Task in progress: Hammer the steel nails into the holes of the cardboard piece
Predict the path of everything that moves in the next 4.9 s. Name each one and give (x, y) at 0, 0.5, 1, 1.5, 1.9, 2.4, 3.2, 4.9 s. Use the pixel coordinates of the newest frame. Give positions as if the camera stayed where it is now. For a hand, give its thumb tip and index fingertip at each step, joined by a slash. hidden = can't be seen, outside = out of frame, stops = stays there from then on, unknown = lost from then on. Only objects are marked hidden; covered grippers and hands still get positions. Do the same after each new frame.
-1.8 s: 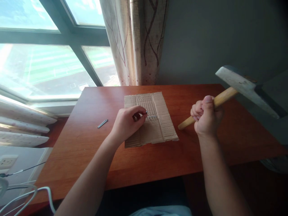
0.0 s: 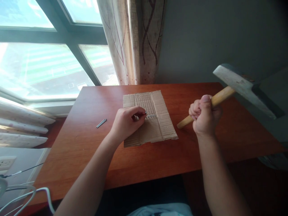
hammer with wooden handle: (218, 98) (189, 112) (175, 110) (174, 111) (174, 114) (172, 115) (170, 117) (197, 94)
right hand: (205, 95)/(205, 111) (179, 113)/(187, 120) (170, 113)/(185, 122) (166, 115)/(182, 125) (165, 117)/(179, 125) (164, 117)/(177, 126) (162, 119)/(173, 127) (186, 94)/(191, 105)

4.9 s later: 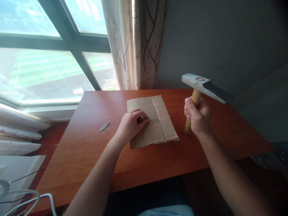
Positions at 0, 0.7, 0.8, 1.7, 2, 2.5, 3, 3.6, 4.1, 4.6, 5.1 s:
hammer with wooden handle: (195, 99) (214, 99) (216, 98) (211, 99) (215, 100) (216, 101) (215, 101) (214, 100) (213, 100) (197, 103) (175, 114)
steel nail: hidden hidden hidden (106, 125) (106, 126) (117, 115) (144, 115) (146, 117) stops
left hand: (146, 121)/(147, 121) (134, 109)/(131, 111) (127, 109)/(125, 110) (106, 124)/(104, 126) (106, 125)/(105, 127) (120, 116)/(118, 116) (145, 116)/(146, 116) (146, 118)/(146, 119) stops
right hand: (186, 99)/(190, 109) (203, 97)/(201, 109) (205, 96)/(203, 110) (203, 97)/(200, 110) (205, 97)/(202, 110) (205, 99)/(203, 112) (203, 99)/(201, 112) (202, 98)/(202, 111) (202, 98)/(202, 112) (188, 103)/(191, 114) (170, 115)/(181, 123)

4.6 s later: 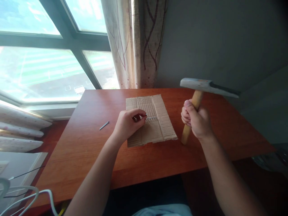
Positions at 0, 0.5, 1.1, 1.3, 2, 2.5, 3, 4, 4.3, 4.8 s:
hammer with wooden handle: (196, 102) (173, 112) (168, 117) (171, 115) (169, 116) (167, 120) (174, 110) (208, 96) (212, 96) (214, 96)
left hand: (144, 118)/(145, 118) (144, 118)/(145, 118) (144, 118)/(145, 120) (144, 119)/(145, 120) (144, 120)/(145, 119) (144, 120)/(145, 118) (144, 120)/(145, 119) (128, 108)/(129, 106) (110, 120)/(110, 118) (107, 124)/(105, 126)
right hand: (187, 101)/(189, 112) (167, 113)/(179, 122) (162, 118)/(175, 126) (163, 117)/(176, 125) (161, 118)/(172, 125) (160, 122)/(170, 128) (171, 112)/(178, 120) (201, 93)/(199, 107) (202, 94)/(201, 108) (204, 94)/(201, 109)

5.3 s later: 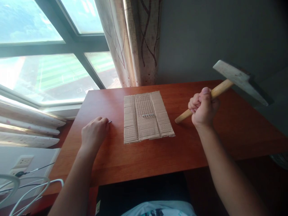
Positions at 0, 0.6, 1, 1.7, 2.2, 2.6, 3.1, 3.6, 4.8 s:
hammer with wooden handle: (217, 91) (207, 89) (210, 90) (210, 90) (209, 90) (171, 106) (163, 107) (162, 110) (162, 116)
steel nail: (109, 122) (128, 112) (137, 112) (139, 114) (140, 115) (140, 115) (140, 114) (141, 116) (142, 116)
left hand: (109, 122)/(107, 125) (129, 114)/(129, 112) (138, 114)/(138, 113) (139, 115)/(139, 115) (140, 115)/(140, 116) (139, 116)/(140, 116) (138, 116)/(141, 116) (139, 116)/(140, 116) (139, 119)/(139, 112)
right hand: (207, 87)/(204, 104) (197, 87)/(197, 103) (201, 87)/(199, 104) (200, 86)/(199, 103) (199, 88)/(198, 104) (163, 109)/(173, 114) (155, 112)/(170, 119) (153, 112)/(167, 119) (153, 117)/(165, 124)

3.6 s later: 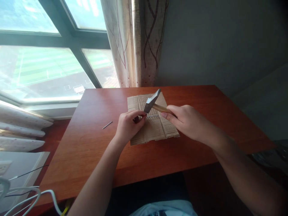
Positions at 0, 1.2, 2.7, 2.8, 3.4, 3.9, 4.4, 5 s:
hammer with wooden handle: (171, 112) (169, 117) (214, 94) (215, 94) (212, 95) (214, 95) (214, 95) (212, 95)
steel nail: (108, 125) (108, 125) (108, 125) (108, 125) (116, 118) (141, 113) (142, 115) (143, 115)
left hand: (144, 117)/(145, 117) (143, 119)/(144, 113) (115, 117)/(114, 117) (112, 121)/(110, 120) (119, 118)/(118, 118) (141, 114)/(141, 113) (141, 116)/(141, 116) (141, 117)/(142, 117)
right hand: (162, 113)/(175, 121) (161, 118)/(171, 125) (206, 93)/(201, 107) (206, 93)/(201, 107) (202, 93)/(200, 108) (207, 93)/(200, 108) (207, 93)/(201, 107) (203, 94)/(199, 108)

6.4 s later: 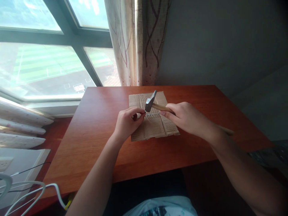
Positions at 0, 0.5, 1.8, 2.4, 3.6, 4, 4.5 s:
hammer with wooden handle: (170, 110) (173, 106) (170, 114) (171, 114) (177, 116) stops
left hand: (143, 115)/(144, 115) (143, 115)/(144, 115) (144, 117)/(145, 116) (144, 117)/(145, 116) (128, 104)/(127, 106) stops
right hand: (161, 113)/(174, 118) (161, 110)/(175, 117) (161, 116)/(171, 122) (161, 116)/(172, 122) (171, 107)/(172, 107) stops

